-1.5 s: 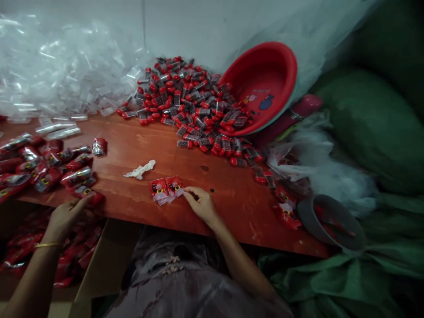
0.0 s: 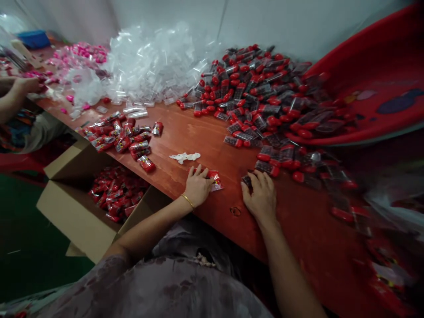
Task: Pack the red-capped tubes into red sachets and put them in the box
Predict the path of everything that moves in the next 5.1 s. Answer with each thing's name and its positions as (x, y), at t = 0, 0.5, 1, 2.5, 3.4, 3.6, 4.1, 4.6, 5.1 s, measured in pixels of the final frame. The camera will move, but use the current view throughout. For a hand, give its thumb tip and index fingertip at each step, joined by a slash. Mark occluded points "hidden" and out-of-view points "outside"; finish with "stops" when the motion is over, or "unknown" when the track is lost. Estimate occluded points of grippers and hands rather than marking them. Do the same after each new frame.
red-capped tube: (248, 181) (251, 178) (251, 176) (247, 181) (255, 189) (257, 194) (234, 202) (234, 196) (230, 192)
red printed sachet: hidden hidden (217, 170) (224, 177) (218, 174) (218, 175) (224, 180) (225, 176) (220, 175)
left hand: (214, 185)/(214, 183) (215, 183)/(216, 179) (215, 178)/(215, 166) (222, 178)/(214, 180) (215, 173)/(208, 178) (217, 174)/(209, 181) (223, 179)/(220, 182) (231, 187)/(225, 182) (232, 181)/(224, 184)
right hand: (243, 182)/(245, 173) (244, 183)/(246, 176) (223, 174)/(217, 182) (246, 178)/(258, 188) (253, 193)/(255, 188) (254, 202)/(253, 185) (236, 211)/(234, 192) (233, 203)/(232, 186) (230, 199)/(233, 182)

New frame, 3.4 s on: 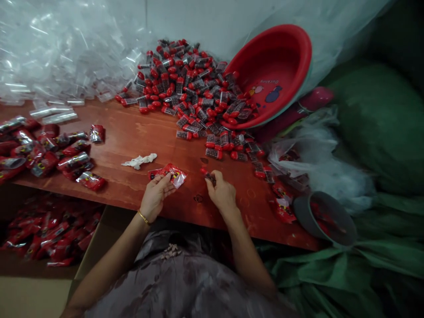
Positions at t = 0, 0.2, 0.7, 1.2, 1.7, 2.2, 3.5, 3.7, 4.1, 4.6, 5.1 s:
red-capped tube: (209, 176) (210, 182) (195, 197) (193, 191) (189, 188) (188, 188) (174, 181) hidden hidden hidden hidden
red printed sachet: (175, 176) (175, 177) (181, 181) (182, 176) (177, 177) (173, 176) (166, 177) (108, 169) (83, 186) stops
red-capped tube: (214, 153) (214, 153) (214, 153) (214, 153) (214, 153) (214, 153) (214, 153) (215, 150) (203, 171) (208, 169) (208, 169)
left hand: (173, 174)/(168, 179) (175, 174)/(170, 182) (181, 179)/(179, 181) (189, 184)/(184, 179) (189, 178)/(184, 181) (184, 177)/(184, 177) (172, 179)/(173, 180) (118, 169)/(125, 167) (162, 174)/(160, 166) (177, 178)/(180, 171) (185, 179)/(183, 179)
right hand: (208, 180)/(209, 175) (210, 189)/(207, 174) (198, 203)/(193, 188) (194, 196)/(190, 182) (191, 194)/(191, 178) (185, 193)/(186, 185) (172, 182)/(174, 172) (199, 152)/(205, 145) (197, 177)/(202, 166) (192, 180)/(192, 172) (190, 177)/(184, 183)

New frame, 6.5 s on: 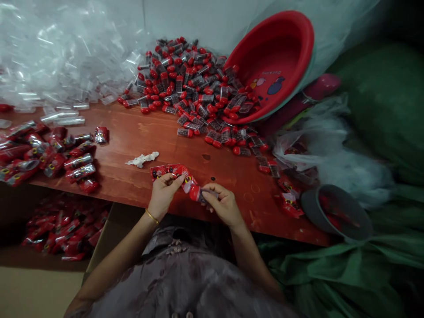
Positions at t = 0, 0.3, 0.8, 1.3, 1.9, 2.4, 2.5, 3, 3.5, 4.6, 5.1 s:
red-capped tube: (201, 195) (201, 199) (201, 197) (201, 194) (202, 197) (201, 197) (201, 197) (200, 196) (201, 195) (188, 183) (192, 178)
red printed sachet: (186, 179) (185, 180) (187, 180) (188, 176) (187, 181) (186, 184) (187, 183) (188, 182) (188, 179) (177, 171) (184, 167)
left hand: (186, 176)/(184, 175) (185, 176)/(184, 177) (185, 177)/(186, 180) (191, 179)/(191, 178) (190, 181)/(189, 183) (187, 181)/(188, 183) (188, 183)/(189, 183) (190, 179)/(191, 182) (196, 186)/(195, 185) (189, 173)/(190, 173) (186, 172)/(189, 177)
right hand: (202, 192)/(201, 193) (203, 196)/(201, 197) (201, 197)/(200, 197) (202, 194)/(200, 195) (204, 194)/(202, 196) (204, 194)/(202, 196) (203, 194)/(201, 196) (203, 195)/(201, 196) (202, 196)/(201, 196) (191, 189)/(188, 185) (192, 186)/(190, 181)

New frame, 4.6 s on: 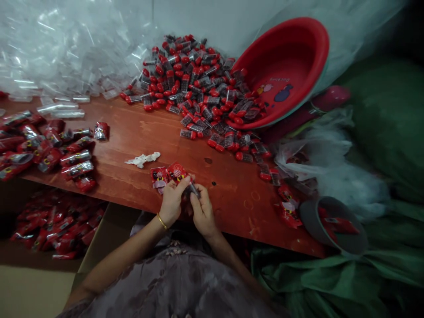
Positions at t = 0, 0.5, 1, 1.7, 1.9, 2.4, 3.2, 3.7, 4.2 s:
red printed sachet: (179, 175) (186, 171) (200, 179) (203, 183) (203, 185) (202, 185) (156, 171) hidden hidden
left hand: (191, 178)/(192, 178) (189, 177)/(191, 182) (198, 184)/(201, 179) (200, 190)/(202, 183) (199, 192)/(202, 184) (194, 193)/(197, 185) (157, 173)/(156, 166) unknown
right hand: (192, 194)/(189, 189) (194, 191)/(192, 185) (207, 186)/(203, 185) (207, 188)/(203, 188) (205, 190)/(202, 190) (196, 191)/(195, 186) (200, 181)/(199, 171) (234, 91)/(246, 88) (219, 97)/(226, 94)

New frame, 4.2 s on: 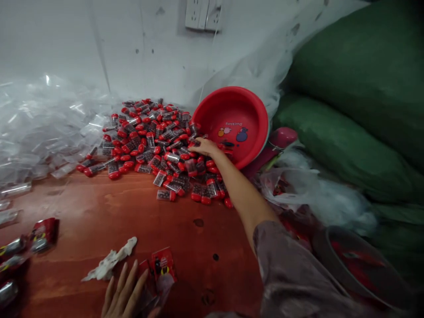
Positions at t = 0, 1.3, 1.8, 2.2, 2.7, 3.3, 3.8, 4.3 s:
bunch of red-capped tubes: (201, 157) (225, 260) stops
red printed sachet: hidden hidden hidden hidden (169, 274) (178, 298) (168, 299) (172, 307)
right hand: (189, 149)/(194, 143) (207, 278)/(201, 259) (213, 304)/(205, 291) (212, 301)/(204, 294) (202, 300)/(195, 280) (190, 293)/(187, 304) (188, 255)/(188, 237) (208, 268)/(210, 249)

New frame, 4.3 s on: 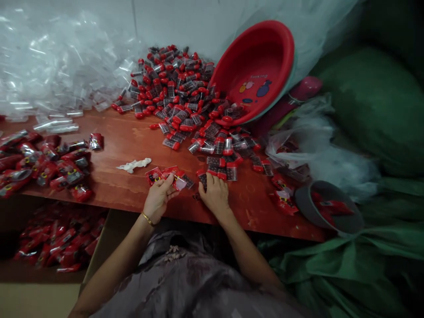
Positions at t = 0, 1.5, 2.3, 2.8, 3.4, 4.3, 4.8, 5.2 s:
red printed sachet: (175, 178) (176, 177) (176, 177) (175, 178) (158, 183) (86, 177) (102, 181) (102, 181)
red-capped tube: (203, 179) (189, 192) (184, 190) (184, 190) (172, 195) hidden hidden hidden
red-capped tube: (185, 179) (185, 179) (185, 179) (185, 179) (185, 179) (187, 179) (196, 180) (197, 182)
red printed sachet: hidden hidden hidden hidden hidden (175, 177) (185, 180) (185, 181)
left hand: (176, 174)/(173, 181) (191, 182)/(191, 183) (184, 183)/(186, 189) (186, 182)/(189, 180) (169, 188)/(177, 185) (91, 170)/(111, 169) (157, 179)/(158, 176) (160, 177)/(159, 174)
right hand: (202, 181)/(206, 173) (195, 189)/(189, 193) (190, 187)/(184, 187) (189, 187)/(181, 187) (166, 202)/(170, 202) (188, 182)/(190, 173) (196, 185)/(198, 176) (196, 185)/(196, 179)

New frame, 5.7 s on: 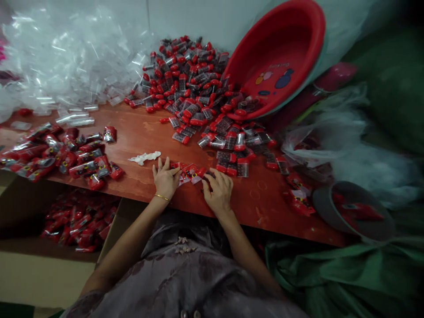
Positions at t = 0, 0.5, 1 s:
left hand: (181, 171)/(181, 168) (181, 167)/(183, 163) (190, 179)/(187, 179)
right hand: (204, 180)/(203, 175) (194, 180)/(191, 175) (191, 178)/(190, 189)

